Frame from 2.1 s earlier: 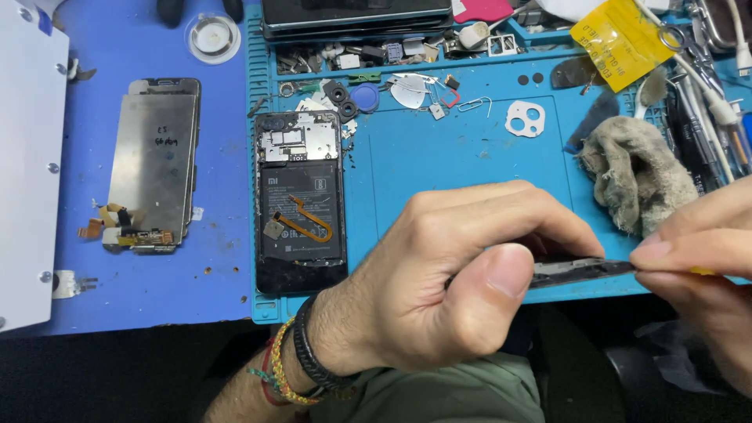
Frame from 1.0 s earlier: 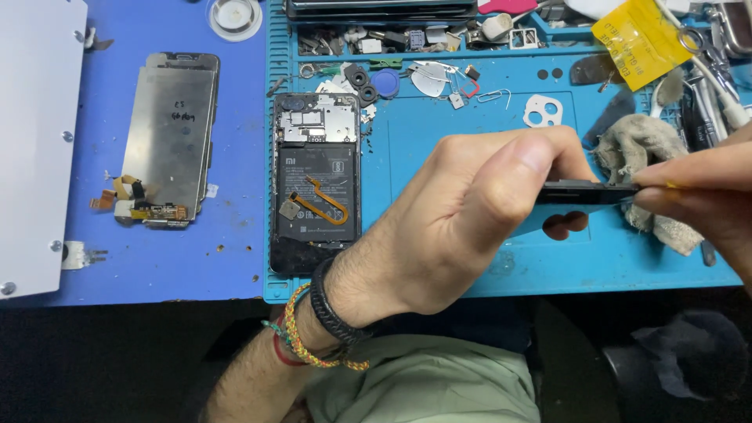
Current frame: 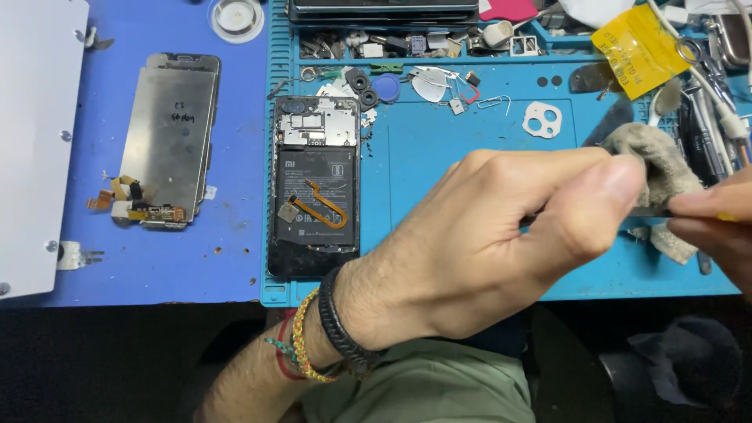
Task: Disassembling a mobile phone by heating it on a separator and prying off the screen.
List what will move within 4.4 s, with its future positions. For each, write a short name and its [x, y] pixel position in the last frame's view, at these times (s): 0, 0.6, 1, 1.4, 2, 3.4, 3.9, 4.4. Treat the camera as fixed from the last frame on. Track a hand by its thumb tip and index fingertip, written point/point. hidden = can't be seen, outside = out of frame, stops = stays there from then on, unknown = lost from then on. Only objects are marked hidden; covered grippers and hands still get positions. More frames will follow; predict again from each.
black phone screen assembly: [629, 215] [573, 236] [598, 238] [596, 244] [590, 237] stops
thin metal blade with yellow tape: [656, 224] [640, 271] [630, 280] [624, 303] [632, 290] [642, 263] [638, 283] [635, 279]
left hand: [620, 182]/[588, 242] [572, 212]/[625, 213] [587, 242]/[571, 221] [587, 236]/[568, 231] [558, 233]/[565, 223] [557, 214]/[552, 221] [547, 221]/[559, 221] [547, 224]/[562, 221]

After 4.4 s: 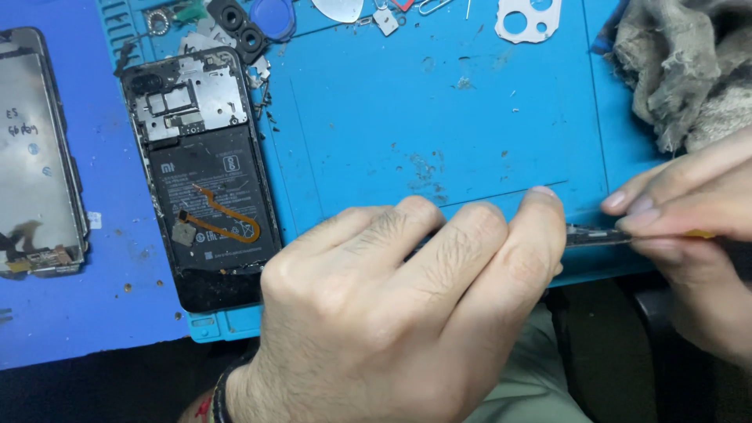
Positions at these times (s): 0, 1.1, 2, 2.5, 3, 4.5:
black phone screen assembly: [583, 236] [587, 237] [565, 211] [557, 195] [578, 221] [552, 164]
thin metal blade with yellow tape: [681, 235] [623, 231] [584, 217] [596, 203] [662, 209] [579, 177]
left hand: [510, 225]/[545, 202] [536, 212]/[534, 212] [551, 177]/[505, 183] [526, 157]/[489, 182] [549, 215]/[523, 207] [520, 121]/[484, 158]
right hand: [663, 236]/[633, 229] [594, 231]/[598, 224] [561, 220]/[572, 220] [589, 223]/[588, 192] [624, 203]/[617, 188] [549, 186]/[580, 197]

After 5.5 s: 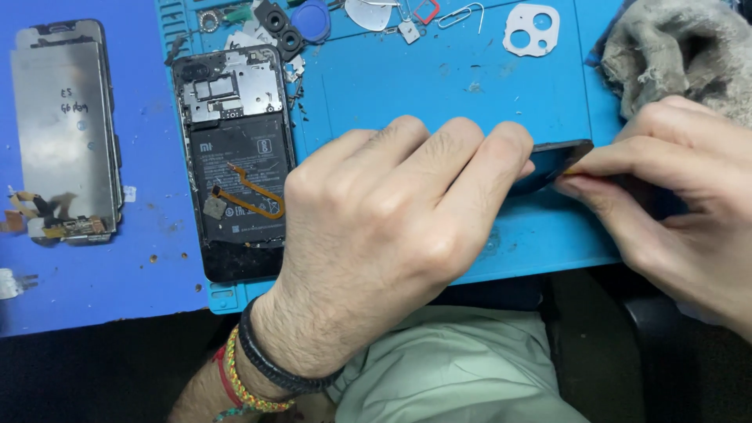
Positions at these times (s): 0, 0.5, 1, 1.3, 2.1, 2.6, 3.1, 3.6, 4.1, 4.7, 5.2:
black phone screen assembly: [545, 163] [543, 161] [543, 168] [545, 175] [550, 182] [551, 181] [559, 192] [562, 197] [562, 196] stops
thin metal blade with yellow tape: [570, 174] [566, 178] [561, 184] [565, 186] hidden hidden [688, 133] [651, 199] [652, 210] [638, 195] [641, 197]
left hand: [527, 133]/[490, 152] [525, 133]/[490, 150] [530, 141]/[487, 162] [514, 137]/[485, 175] [509, 140]/[483, 192] [519, 142]/[487, 175] [524, 165]/[497, 191] [530, 176]/[507, 197] [533, 172]/[514, 192] [520, 169]/[510, 187] [515, 172]/[511, 185]
right hand: [559, 168]/[559, 165] [555, 196]/[559, 161] [563, 187]/[571, 174] [561, 188]/[561, 174] [553, 188]/[558, 187] [548, 191]/[563, 200] [679, 157]/[653, 119] [643, 200]/[627, 190] [635, 205]/[627, 192] [617, 196]/[612, 190] [612, 188]/[611, 187]

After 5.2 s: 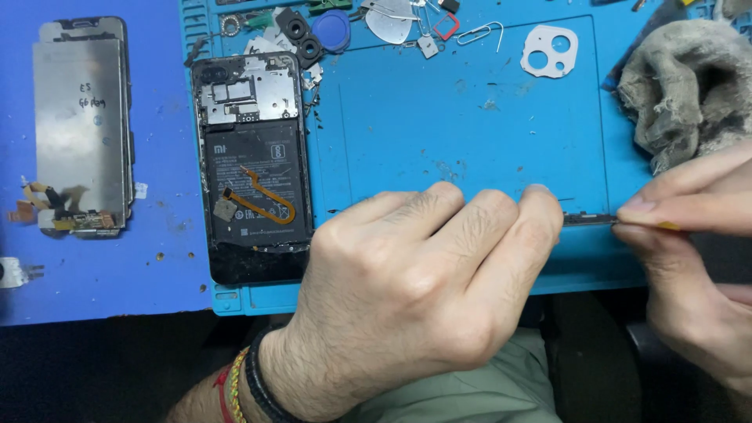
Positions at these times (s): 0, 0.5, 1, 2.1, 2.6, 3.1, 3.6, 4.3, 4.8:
black phone screen assembly: [578, 220] [571, 223] [570, 223] [573, 223] [559, 200] [569, 207] [570, 209] [570, 218] [569, 212]
thin metal blade with yellow tape: [654, 224] [635, 237] [608, 232] [619, 223] [664, 192] [652, 200] [653, 203] [619, 209] [646, 205]
left hand: [536, 197]/[528, 209] [547, 208]/[528, 210] [528, 205]/[530, 202] [531, 192]/[513, 222] [542, 170]/[492, 207] [530, 169]/[494, 229] [505, 172]/[492, 236] [507, 180]/[500, 228] [491, 173]/[496, 226]
right hand: [626, 213]/[624, 212] [621, 238]/[613, 214] [635, 269]/[601, 194] [586, 223]/[598, 216] [630, 189]/[627, 188] [621, 199]/[621, 188] [612, 218]/[613, 191] [586, 204]/[616, 219] [621, 203]/[623, 197]

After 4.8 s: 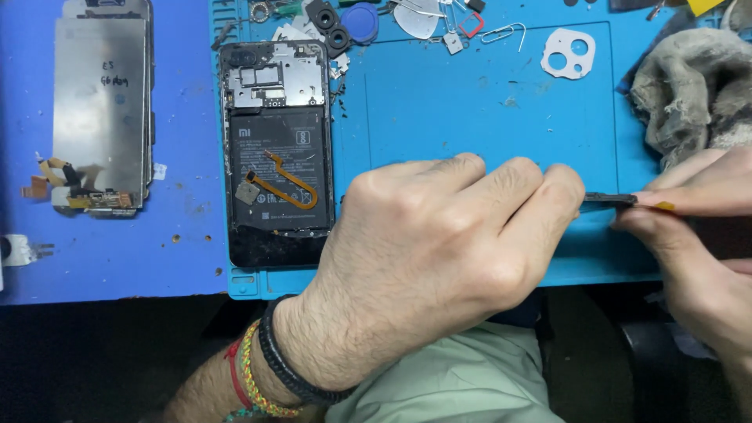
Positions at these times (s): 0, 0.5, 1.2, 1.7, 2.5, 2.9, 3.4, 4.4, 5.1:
black phone screen assembly: [597, 201] [597, 204] [598, 203] [601, 204] [602, 206] [597, 213] [600, 211] [598, 216] [521, 139]
thin metal blade with yellow tape: [653, 206] [661, 211] [672, 206] [675, 212] [653, 218] [651, 210] [659, 205] [647, 213] [665, 189]
left hand: [522, 164]/[524, 215] [529, 163]/[526, 218] [534, 161]/[529, 211] [538, 165]/[539, 202] [539, 173]/[548, 195] [526, 171]/[524, 229] [531, 174]/[528, 226] [532, 175]/[560, 182] [479, 200]/outside
right hand: [629, 203]/[631, 198] [640, 206]/[637, 205] [651, 201]/[645, 199] [651, 208]/[647, 198] [623, 227]/[624, 202] [613, 213]/[601, 194] [659, 203]/[640, 195] [627, 204]/[629, 204] [649, 198]/[666, 178]

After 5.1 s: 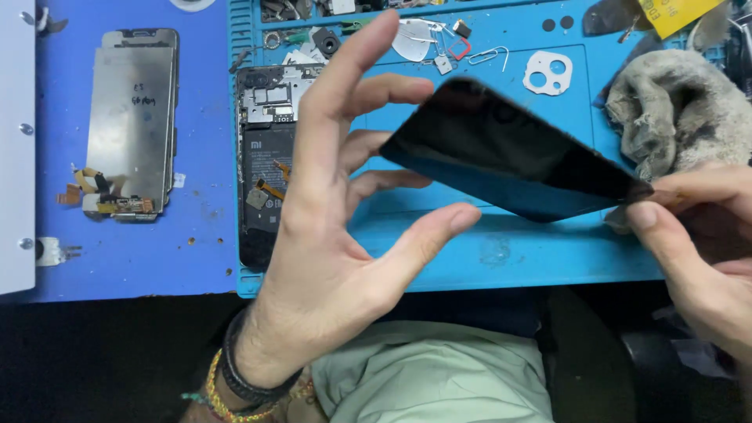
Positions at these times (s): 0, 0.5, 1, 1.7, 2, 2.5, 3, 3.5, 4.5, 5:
black phone screen assembly: [511, 153] [504, 146] [455, 145] [531, 210] [503, 172] [418, 161] [503, 209] [469, 191] [477, 203] [487, 195]
thin metal blade with yellow tape: [652, 200] [653, 229] [595, 286] [592, 232] [591, 213] [606, 211] [626, 209] [538, 193] [574, 171] [578, 176]
left hand: [469, 204]/[383, 38] [549, 174]/[461, 94] [530, 134]/[384, 51] [546, 260]/[531, 69] [397, 196]/[447, 93] [348, 119]/[345, 24] [450, 183]/[475, 170] [414, 157]/[411, 145] [436, 166]/[445, 153] [444, 159]/[465, 140]
right hand: [637, 207]/[652, 189] [619, 235]/[627, 227] [567, 276]/[605, 295] [596, 255]/[588, 246] [572, 206]/[568, 196] [484, 232]/[473, 232] [603, 200]/[588, 170] [576, 174]/[567, 132] [574, 178]/[551, 158] unknown

